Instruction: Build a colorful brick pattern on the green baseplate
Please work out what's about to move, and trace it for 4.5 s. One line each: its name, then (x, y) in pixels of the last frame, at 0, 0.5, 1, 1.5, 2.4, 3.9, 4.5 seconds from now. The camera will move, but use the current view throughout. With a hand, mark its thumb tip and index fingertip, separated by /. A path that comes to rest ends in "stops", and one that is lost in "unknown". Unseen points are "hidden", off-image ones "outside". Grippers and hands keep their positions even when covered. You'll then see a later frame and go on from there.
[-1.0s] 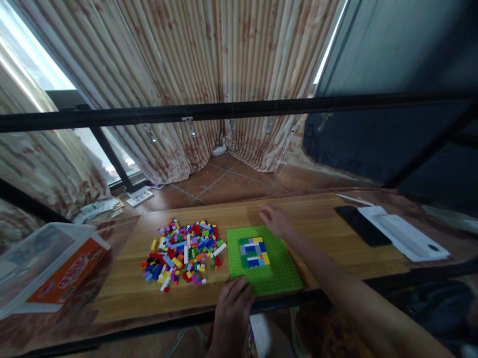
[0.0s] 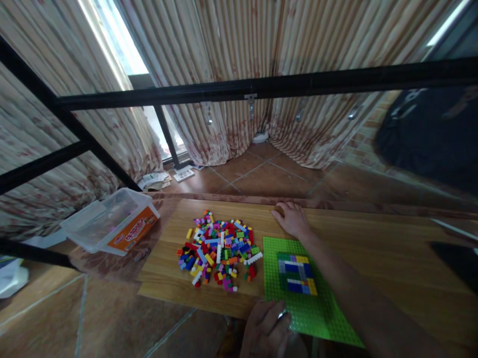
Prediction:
left hand: (284, 328)/(295, 316) (287, 331)/(294, 318) (277, 326)/(293, 315) (271, 315)/(294, 303) (264, 314)/(291, 303) (292, 318)/(297, 304) (248, 315)/(253, 309)
right hand: (274, 211)/(277, 207) (283, 216)/(281, 209) (406, 329)/(395, 313) (397, 329)/(388, 327) (417, 346)/outside (314, 277)/(311, 268) (314, 279)/(314, 272)

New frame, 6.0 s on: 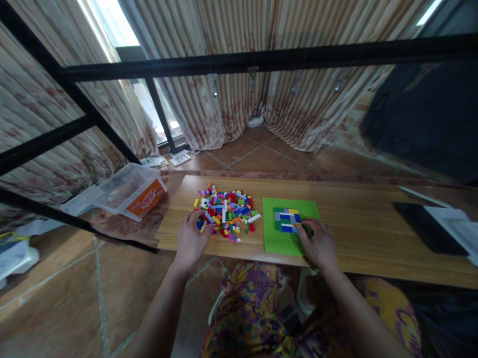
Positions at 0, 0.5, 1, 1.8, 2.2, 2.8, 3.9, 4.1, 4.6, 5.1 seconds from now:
yellow brick: (216, 220) (220, 217) (264, 226) (263, 213) (277, 206) stops
left hand: (211, 224)/(206, 214) (223, 222)/(222, 213) (266, 233)/(266, 222) (264, 219)/(266, 208) (277, 212)/(280, 202) (278, 212)/(280, 204) (277, 213)/(281, 206) (277, 212)/(281, 206) (277, 214)/(281, 208) (277, 214)/(280, 203)

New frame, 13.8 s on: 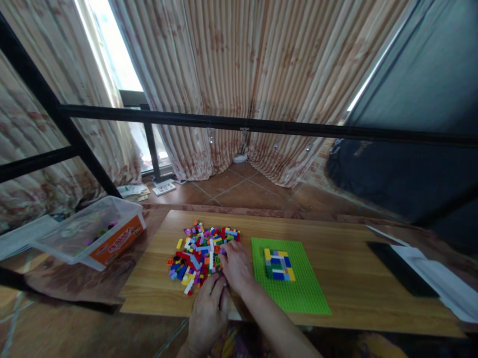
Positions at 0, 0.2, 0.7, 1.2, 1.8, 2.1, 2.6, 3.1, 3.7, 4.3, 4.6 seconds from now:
red brick: (238, 270) (238, 270) (238, 270) (238, 270) (239, 266) (259, 263) (288, 252) (276, 249) stops
dark blue brick: (223, 253) (229, 252) (242, 251) stops
right hand: (221, 254)/(219, 251) (232, 256)/(228, 248) (249, 268)/(241, 261) (248, 272)/(239, 262) (238, 268)/(234, 269) (258, 262)/(252, 260) (283, 254)/(281, 249) (275, 251)/(270, 248) (273, 252)/(267, 249) (273, 253)/(267, 251) (273, 252)/(269, 247)

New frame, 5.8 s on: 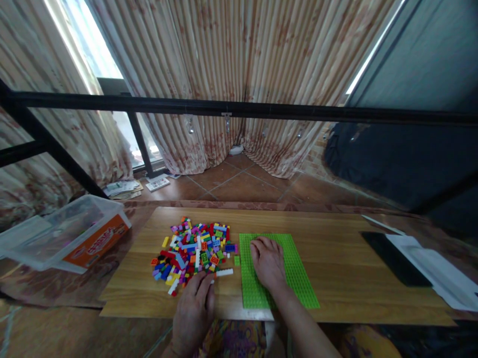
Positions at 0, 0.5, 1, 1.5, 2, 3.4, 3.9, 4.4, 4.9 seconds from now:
left hand: (210, 286)/(214, 276) (209, 286)/(213, 277) (209, 286)/(213, 276) (209, 286)/(213, 276) (209, 286)/(213, 276) (261, 266)/(260, 248) (261, 265)/(260, 248) (234, 265)/(239, 251) (240, 263)/(246, 254)
right hand: (253, 246)/(250, 246) (253, 246)/(250, 245) (253, 246)/(250, 245) (254, 247)/(251, 246) (254, 248)/(251, 247) (322, 250)/(318, 246) stops

